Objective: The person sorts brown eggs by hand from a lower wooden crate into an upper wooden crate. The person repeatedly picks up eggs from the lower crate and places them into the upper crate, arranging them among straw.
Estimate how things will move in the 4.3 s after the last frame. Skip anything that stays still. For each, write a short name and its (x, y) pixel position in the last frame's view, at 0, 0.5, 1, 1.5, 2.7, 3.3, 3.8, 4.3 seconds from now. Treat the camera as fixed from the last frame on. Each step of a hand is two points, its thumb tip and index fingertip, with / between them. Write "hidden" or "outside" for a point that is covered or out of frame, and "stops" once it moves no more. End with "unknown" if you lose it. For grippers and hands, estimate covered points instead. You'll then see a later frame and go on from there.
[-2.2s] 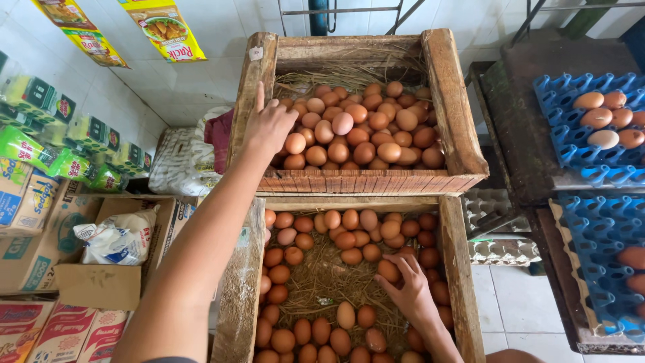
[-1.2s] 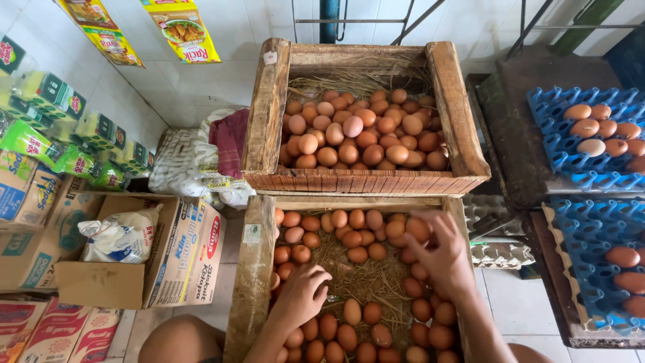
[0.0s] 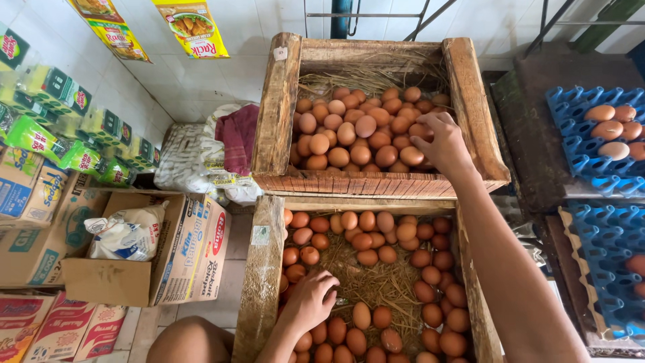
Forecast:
light tan egg: (362, 316) (362, 316) (362, 316) hidden (318, 143) stops
left hand: (335, 291)/(338, 284) (335, 292)/(337, 286) (343, 304)/(345, 297) (366, 326)/(368, 314) (310, 180)/(318, 165) (299, 145)/(302, 141) (288, 146)/(300, 144) (290, 143)/(298, 148)
right hand: (414, 139)/(418, 119) (424, 140)/(423, 123) (409, 261)/(410, 257) (420, 301)/(411, 288) (405, 310)/(404, 291) stops

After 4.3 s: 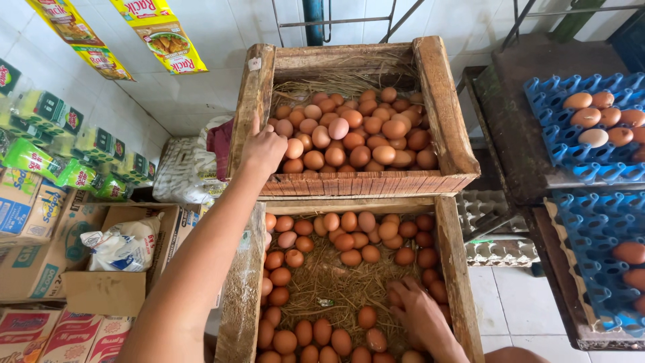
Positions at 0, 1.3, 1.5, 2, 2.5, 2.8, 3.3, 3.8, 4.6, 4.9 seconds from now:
brown egg: (321, 331) (321, 331) (321, 331) (321, 331) (321, 331) (320, 324) (317, 313) (315, 300) (277, 158) (276, 159)
left hand: (269, 150)/(278, 155) (310, 285)/(313, 279) (308, 284)/(312, 278) (302, 280)/(306, 276) (308, 294)/(314, 287) (322, 336)/(322, 326) (322, 341)/(331, 327) (316, 319)/(319, 294) (274, 160)/(274, 152) (268, 163)/(268, 158)
right hand: (394, 310)/(389, 287) (401, 159)/(409, 133) (413, 156)/(412, 132) (425, 149)/(412, 126) (396, 184)/(391, 151) (388, 261)/(381, 245) (413, 294)/(406, 281) (402, 294)/(405, 280) (399, 290)/(404, 270) (400, 290)/(404, 269)

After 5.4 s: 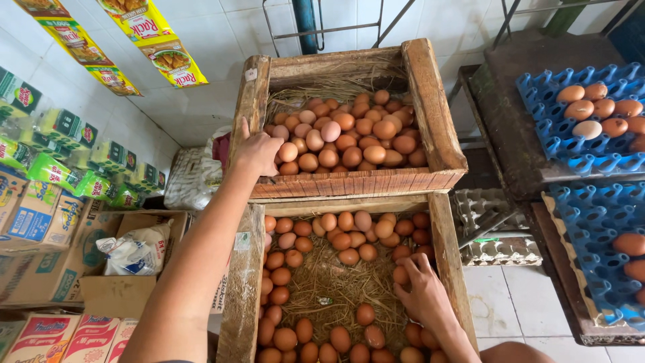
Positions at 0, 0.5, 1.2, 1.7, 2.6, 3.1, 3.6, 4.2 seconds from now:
brown egg: (400, 274) (399, 273) (399, 154) hidden hidden (421, 156) stops
left hand: (274, 172)/(273, 153) (298, 213)/(297, 202) (305, 286)/(310, 280) (307, 286)/(313, 277) (307, 287)/(311, 279) (312, 318)/(315, 313) (302, 331)/(309, 326) (307, 338)/(309, 323)
right hand: (396, 286)/(399, 264) (394, 285)/(398, 262) (392, 159)/(408, 145) (401, 163)/(419, 132) (390, 152)/(411, 130) (389, 270)/(393, 267) (419, 330)/(412, 308) (423, 340)/(413, 324)

